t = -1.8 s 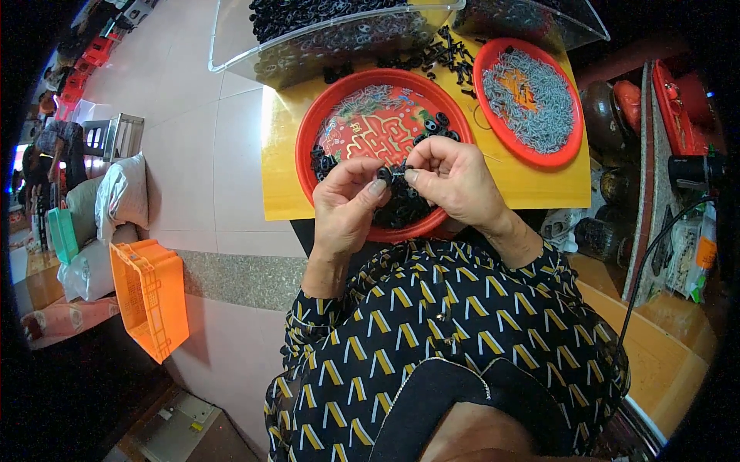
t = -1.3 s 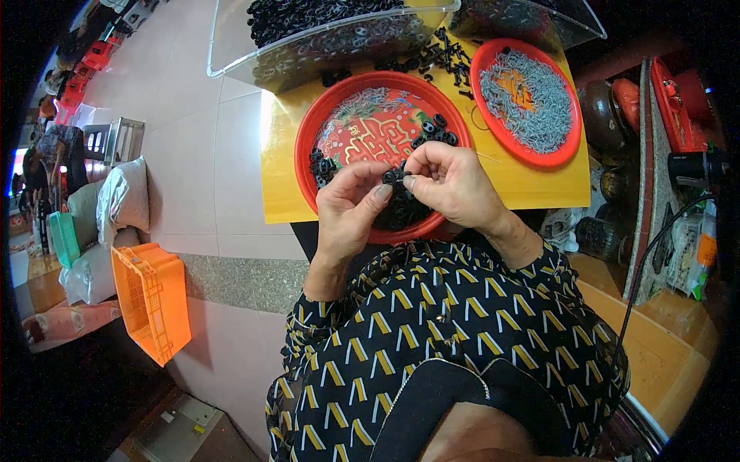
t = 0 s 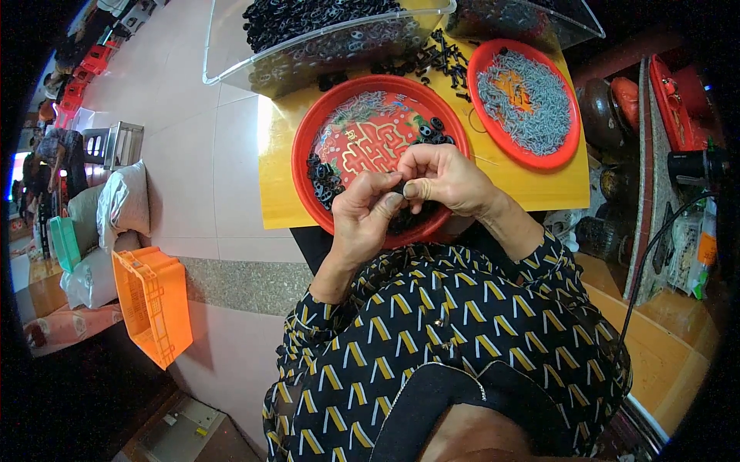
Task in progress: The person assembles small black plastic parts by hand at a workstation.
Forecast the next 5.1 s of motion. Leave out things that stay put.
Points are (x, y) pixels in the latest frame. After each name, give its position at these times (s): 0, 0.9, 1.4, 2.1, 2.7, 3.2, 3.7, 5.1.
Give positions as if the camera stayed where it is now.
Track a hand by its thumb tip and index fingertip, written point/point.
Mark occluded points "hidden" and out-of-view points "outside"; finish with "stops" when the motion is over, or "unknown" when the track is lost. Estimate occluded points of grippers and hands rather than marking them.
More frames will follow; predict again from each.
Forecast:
small black plastic plunger: hidden hidden hidden hidden hidden (390, 159) (395, 163) (394, 175)
left hand: (397, 196)/(397, 181) (380, 194)/(371, 165) (346, 185)/(343, 176) (392, 152)/(386, 142) (349, 163)/(349, 158) (371, 171)/(368, 166) (374, 170)/(373, 165) (380, 177)/(382, 172)
right hand: (404, 192)/(403, 184) (479, 48)/(470, 58) (423, 115)/(424, 112) (425, 158)/(420, 150) (394, 177)/(388, 173) (395, 159)/(389, 154) (398, 163)/(392, 154) (397, 180)/(393, 169)

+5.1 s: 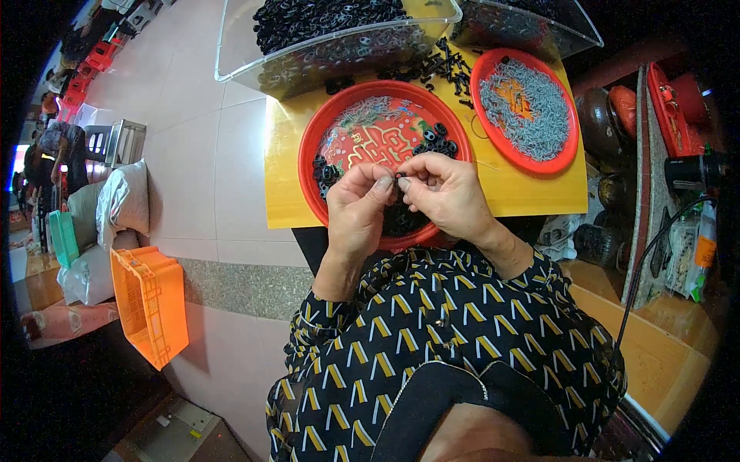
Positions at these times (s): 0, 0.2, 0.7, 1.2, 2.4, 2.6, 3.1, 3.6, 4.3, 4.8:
small black plastic plunger: (400, 177) (402, 176) (406, 167) (415, 172) (420, 169) (418, 171) (418, 170) (412, 162) (412, 176) (410, 176)
left hand: (386, 178)/(388, 174) (391, 179)/(391, 175) (393, 170)/(393, 162) (323, 177)/(327, 171) (393, 186)/(389, 168) (393, 183)/(390, 166) (388, 183)/(386, 166) (392, 184)/(389, 171) (392, 190)/(392, 165) (399, 193)/(396, 167)
right hand: (403, 182)/(399, 172) (403, 181)/(400, 173) (409, 168)/(406, 162) (420, 173)/(414, 166) (421, 167)/(419, 165) (422, 170)/(419, 166) (423, 165)/(418, 164) (420, 162)/(412, 156) (418, 173)/(416, 168) (415, 178)/(413, 173)

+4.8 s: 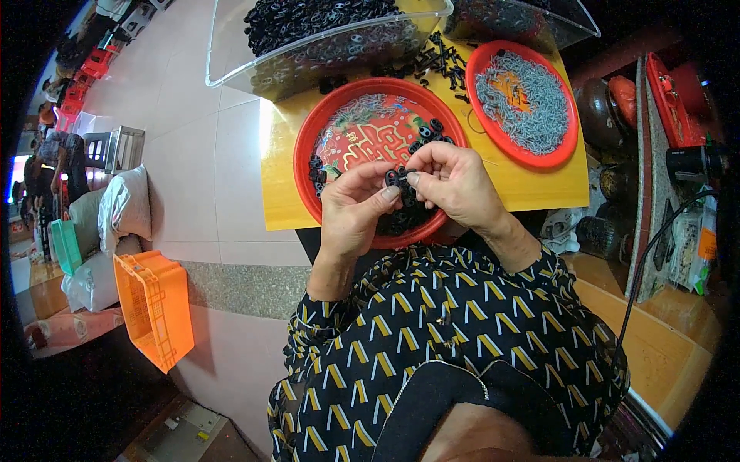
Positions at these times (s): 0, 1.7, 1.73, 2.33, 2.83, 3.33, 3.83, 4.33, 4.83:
black oval plastic shell: (392, 177) (399, 176) (400, 176) (400, 183) (401, 188) (399, 177) (413, 171) hidden hidden
left hand: (395, 192)/(391, 166) (401, 190)/(397, 163) (402, 190)/(397, 163) (399, 196)/(398, 168) (400, 200)/(398, 174) (400, 190)/(396, 162) (403, 198)/(396, 166) (345, 184)/(343, 174) (323, 180)/(321, 171)
right hand: (410, 177)/(409, 171) (409, 181)/(408, 175) (412, 175)/(409, 172) (411, 177)/(408, 182) (407, 178)/(408, 183) (411, 166)/(407, 174) (418, 160)/(421, 160) (423, 121)/(421, 113) (389, 154)/(384, 147)

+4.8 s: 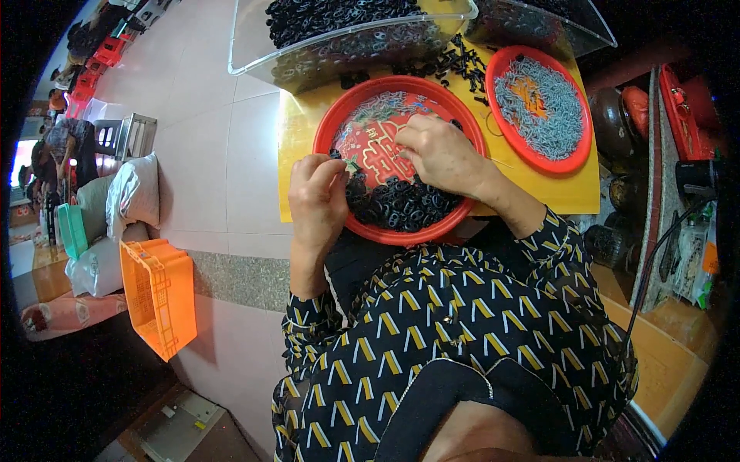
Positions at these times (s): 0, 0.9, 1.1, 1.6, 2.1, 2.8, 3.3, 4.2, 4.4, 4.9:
small black plastic plunger: hidden hidden (427, 164) (434, 167) (428, 167) (420, 173) (418, 177) (480, 155) (478, 159) (454, 162)
left hand: (342, 174)/(341, 165) (391, 173)/(386, 155) (381, 161)/(383, 155) (395, 158)/(393, 149) (392, 168)/(396, 156) (399, 171)/(401, 168) (405, 178)/(406, 172) (422, 137)/(430, 127) (438, 137)/(444, 125) (414, 151)/(422, 143)
right hand: (408, 152)/(404, 144) (409, 178)/(406, 164) (427, 167)/(425, 158) (436, 172)/(434, 165) (433, 166)/(425, 158) (422, 178)/(419, 169) (420, 182)/(417, 173) (482, 158)/(481, 151) (480, 164)/(477, 157) (461, 165)/(457, 161)

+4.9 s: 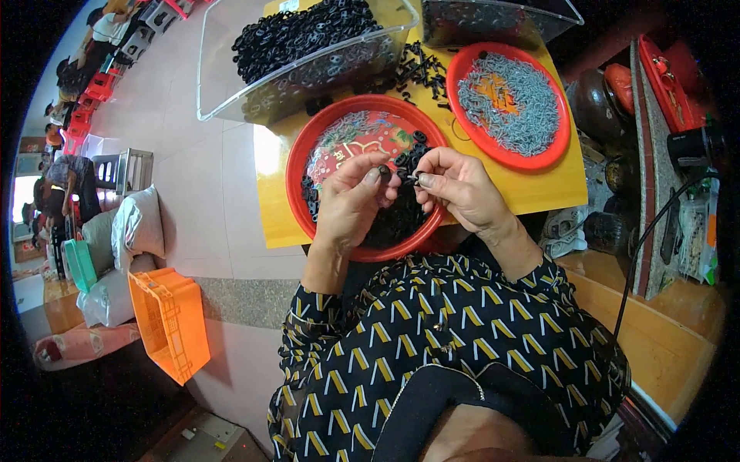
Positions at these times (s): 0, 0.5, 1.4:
small black plastic plunger: (416, 177) (390, 182) (385, 197)
black oval plastic shell: (384, 172) (371, 187) (367, 200)
left hand: (376, 171)/(384, 161) (365, 194)/(360, 182) (370, 212)/(366, 186)
right hand: (423, 179)/(419, 175) (396, 183)/(390, 177) (392, 199)/(393, 197)

